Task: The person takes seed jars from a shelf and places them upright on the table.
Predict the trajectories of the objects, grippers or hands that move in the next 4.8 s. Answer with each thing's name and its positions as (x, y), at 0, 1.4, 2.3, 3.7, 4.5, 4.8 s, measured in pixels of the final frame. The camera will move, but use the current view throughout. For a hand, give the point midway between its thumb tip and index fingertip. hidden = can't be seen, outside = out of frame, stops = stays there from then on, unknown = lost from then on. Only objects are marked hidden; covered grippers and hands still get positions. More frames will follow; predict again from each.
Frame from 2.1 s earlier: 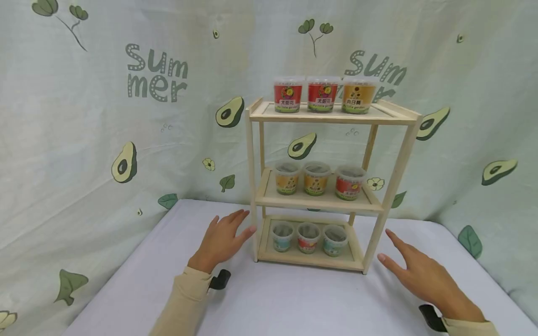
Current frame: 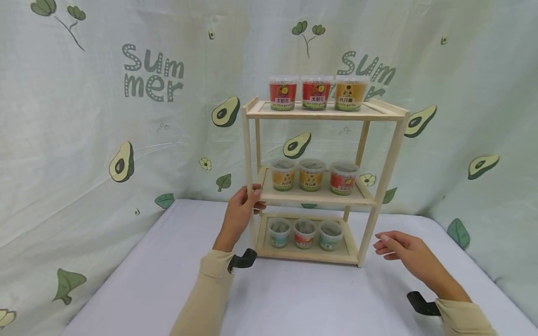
right hand: (383, 240) (416, 158) (431, 93) (381, 72) (356, 78) (356, 81)

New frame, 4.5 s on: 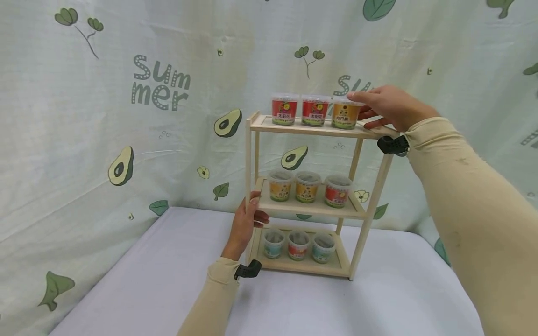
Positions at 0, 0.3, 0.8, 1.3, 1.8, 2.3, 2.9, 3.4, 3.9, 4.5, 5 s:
yellow-label seed jar: (346, 113) (345, 113) (346, 112) (346, 112) (346, 112) (350, 113) (362, 106) (365, 104) (365, 102) (367, 105) (363, 111)
right hand: (352, 98) (352, 101) (350, 102) (349, 104) (350, 103) (353, 104) (366, 94) (370, 90) (373, 90) (375, 94) (374, 99)

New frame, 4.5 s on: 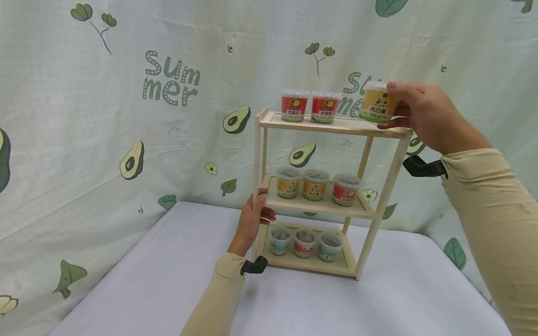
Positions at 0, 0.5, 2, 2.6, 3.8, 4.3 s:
yellow-label seed jar: (378, 103) (374, 109) (348, 194) (336, 220) (309, 240) (297, 244)
right hand: (387, 91) (386, 96) (357, 182) (346, 209) (315, 231) (299, 237)

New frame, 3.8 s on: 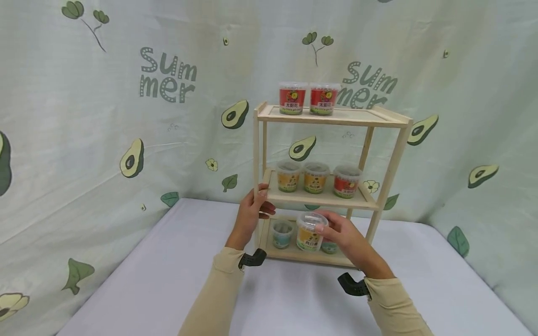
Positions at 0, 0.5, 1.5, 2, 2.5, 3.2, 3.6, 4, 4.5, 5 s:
yellow-label seed jar: (310, 232) (299, 236) (280, 255) (274, 259) (272, 262) stops
right hand: (316, 223) (301, 230) (280, 248) (275, 253) (273, 255) stops

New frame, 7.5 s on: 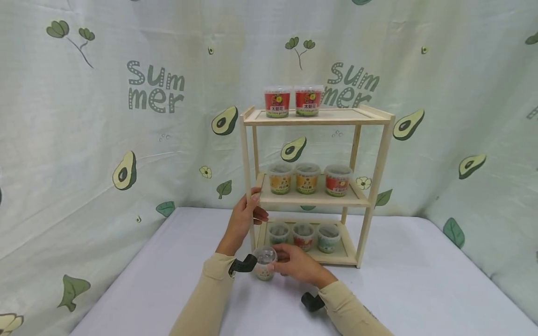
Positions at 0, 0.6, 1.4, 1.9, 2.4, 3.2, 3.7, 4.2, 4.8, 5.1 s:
right hand: (271, 260) (271, 255) (296, 234) (320, 201) (337, 150) (349, 89) (336, 87) (321, 84) (309, 85) (310, 88)

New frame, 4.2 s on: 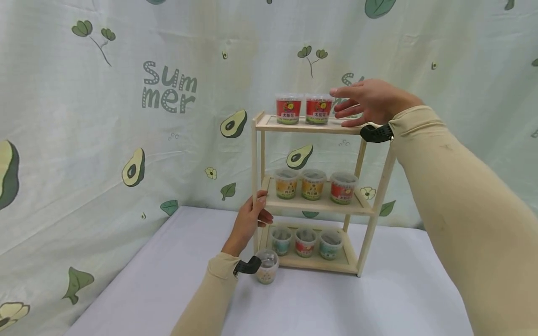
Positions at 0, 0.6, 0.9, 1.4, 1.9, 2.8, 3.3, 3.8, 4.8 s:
red-label seed jar: (319, 109) (319, 109) (318, 109) (324, 109) (337, 102) (355, 95) (358, 102) (361, 126) (340, 210)
right hand: (333, 93) (322, 93) (322, 96) (325, 98) (342, 89) (365, 82) (369, 89) (371, 117) (354, 204)

